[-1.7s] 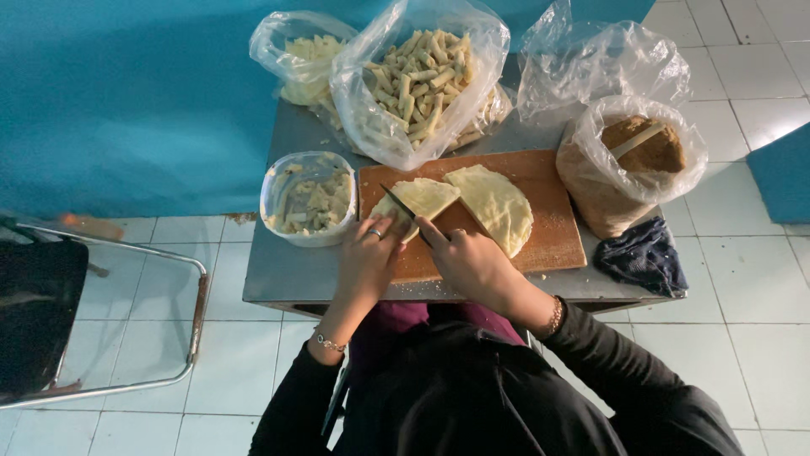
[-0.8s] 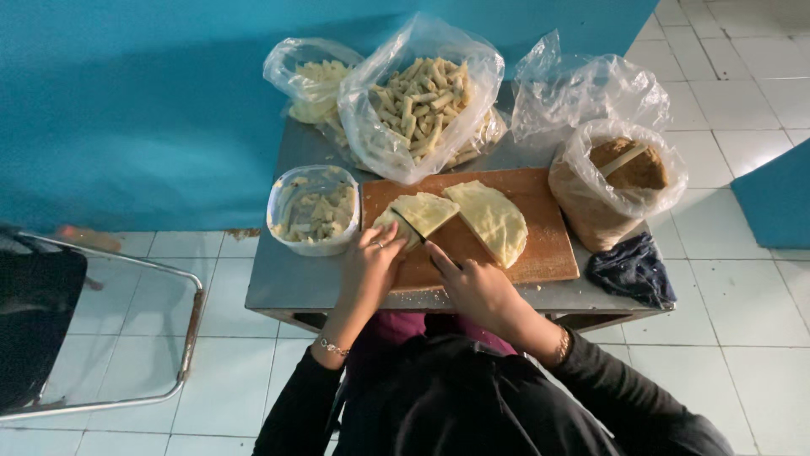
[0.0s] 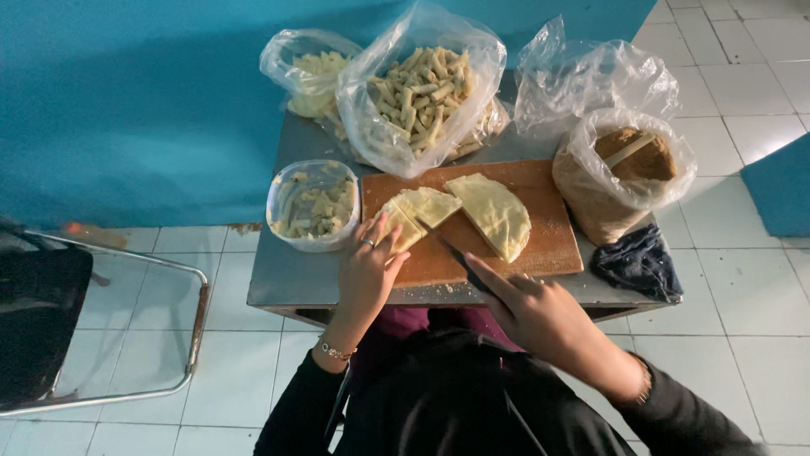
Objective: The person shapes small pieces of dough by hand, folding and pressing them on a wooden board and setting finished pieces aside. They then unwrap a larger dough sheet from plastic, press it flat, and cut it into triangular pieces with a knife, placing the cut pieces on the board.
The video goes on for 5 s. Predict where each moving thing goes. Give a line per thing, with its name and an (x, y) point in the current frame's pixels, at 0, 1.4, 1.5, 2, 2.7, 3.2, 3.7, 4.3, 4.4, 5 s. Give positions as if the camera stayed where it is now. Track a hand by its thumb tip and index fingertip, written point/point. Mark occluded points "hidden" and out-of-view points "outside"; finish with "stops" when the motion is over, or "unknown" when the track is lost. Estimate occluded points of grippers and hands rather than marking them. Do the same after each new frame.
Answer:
black-handled knife: (456, 255) (411, 223) (428, 243) (577, 216) (531, 247) (524, 248) (516, 244) (519, 247) (523, 257) (582, 319)
dough sheet wedge: (401, 227) (397, 252) (399, 248) (389, 246) stops
dough sheet wedge: (505, 229) (505, 229) (505, 229) (509, 207) (495, 238) (486, 238) (485, 236) (488, 234) (488, 236) (496, 232)
dough sheet wedge: (478, 194) (478, 194) (478, 194) (480, 187) (532, 221) stops
left hand: (405, 255)/(398, 226) (397, 274)/(390, 244) (397, 268)/(393, 237) (522, 248)/(530, 217) (486, 222)/(506, 205) (486, 232)/(520, 226) (484, 230)/(519, 218) (481, 236)/(519, 222) (482, 236)/(521, 220) (490, 240)/(486, 200)
right hand: (488, 302)/(473, 256) (434, 269)/(426, 226) (449, 277)/(441, 231) (582, 262)/(599, 209) (542, 289)/(543, 243) (536, 291)/(539, 243) (523, 277)/(527, 236) (530, 291)/(526, 257) (532, 302)/(528, 259) (599, 349)/(586, 291)

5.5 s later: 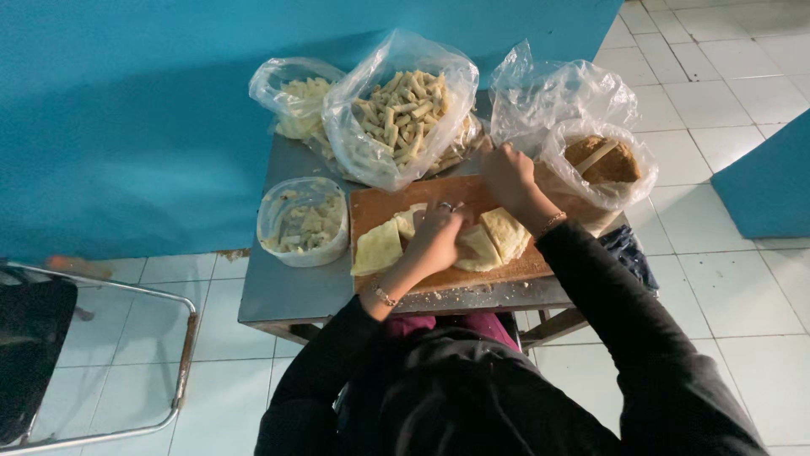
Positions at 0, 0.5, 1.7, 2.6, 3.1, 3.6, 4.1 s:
black-handled knife: (526, 231) (486, 150) stops
dough sheet wedge: (376, 248) (376, 248) (376, 248) (376, 248) (376, 248) (376, 248) (407, 261)
dough sheet wedge: (410, 219) (410, 219) (410, 219) (410, 219) (410, 219) (417, 218) (479, 167)
dough sheet wedge: (477, 250) (469, 242) (553, 110) stops
dough sheet wedge: (506, 232) (506, 232) (506, 232) (517, 209) (520, 108) stops
left hand: (474, 254)/(468, 225) (462, 257)/(449, 243) (413, 246)/(415, 238) (377, 240)/(370, 226) (378, 242)/(364, 226) (395, 257)/(376, 234) (430, 268)/(395, 250)
right hand: (484, 161)/(487, 148) (474, 266)/(471, 218) (540, 105)/(556, 112) (525, 194)/(509, 178) (559, 83)/(564, 58) (426, 233)/(430, 197) (494, 163)/(493, 142)

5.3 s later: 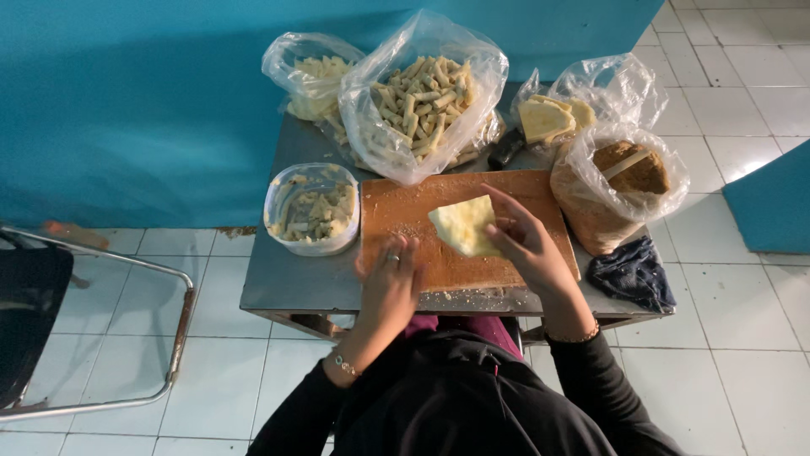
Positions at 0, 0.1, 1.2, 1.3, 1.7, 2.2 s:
dough sheet wedge: (464, 227) (465, 232) (448, 255) (447, 254) (460, 256) (463, 251)
left hand: (423, 261)/(418, 237) (433, 266)/(430, 242) (462, 272)/(435, 240) (458, 271)/(431, 241) (452, 271)/(432, 248) (441, 269)/(426, 251)
right hand: (486, 231)/(483, 190) (488, 235)/(485, 196) (472, 264)/(467, 254) (474, 261)/(470, 253) (488, 242)/(480, 240) (511, 230)/(501, 228)

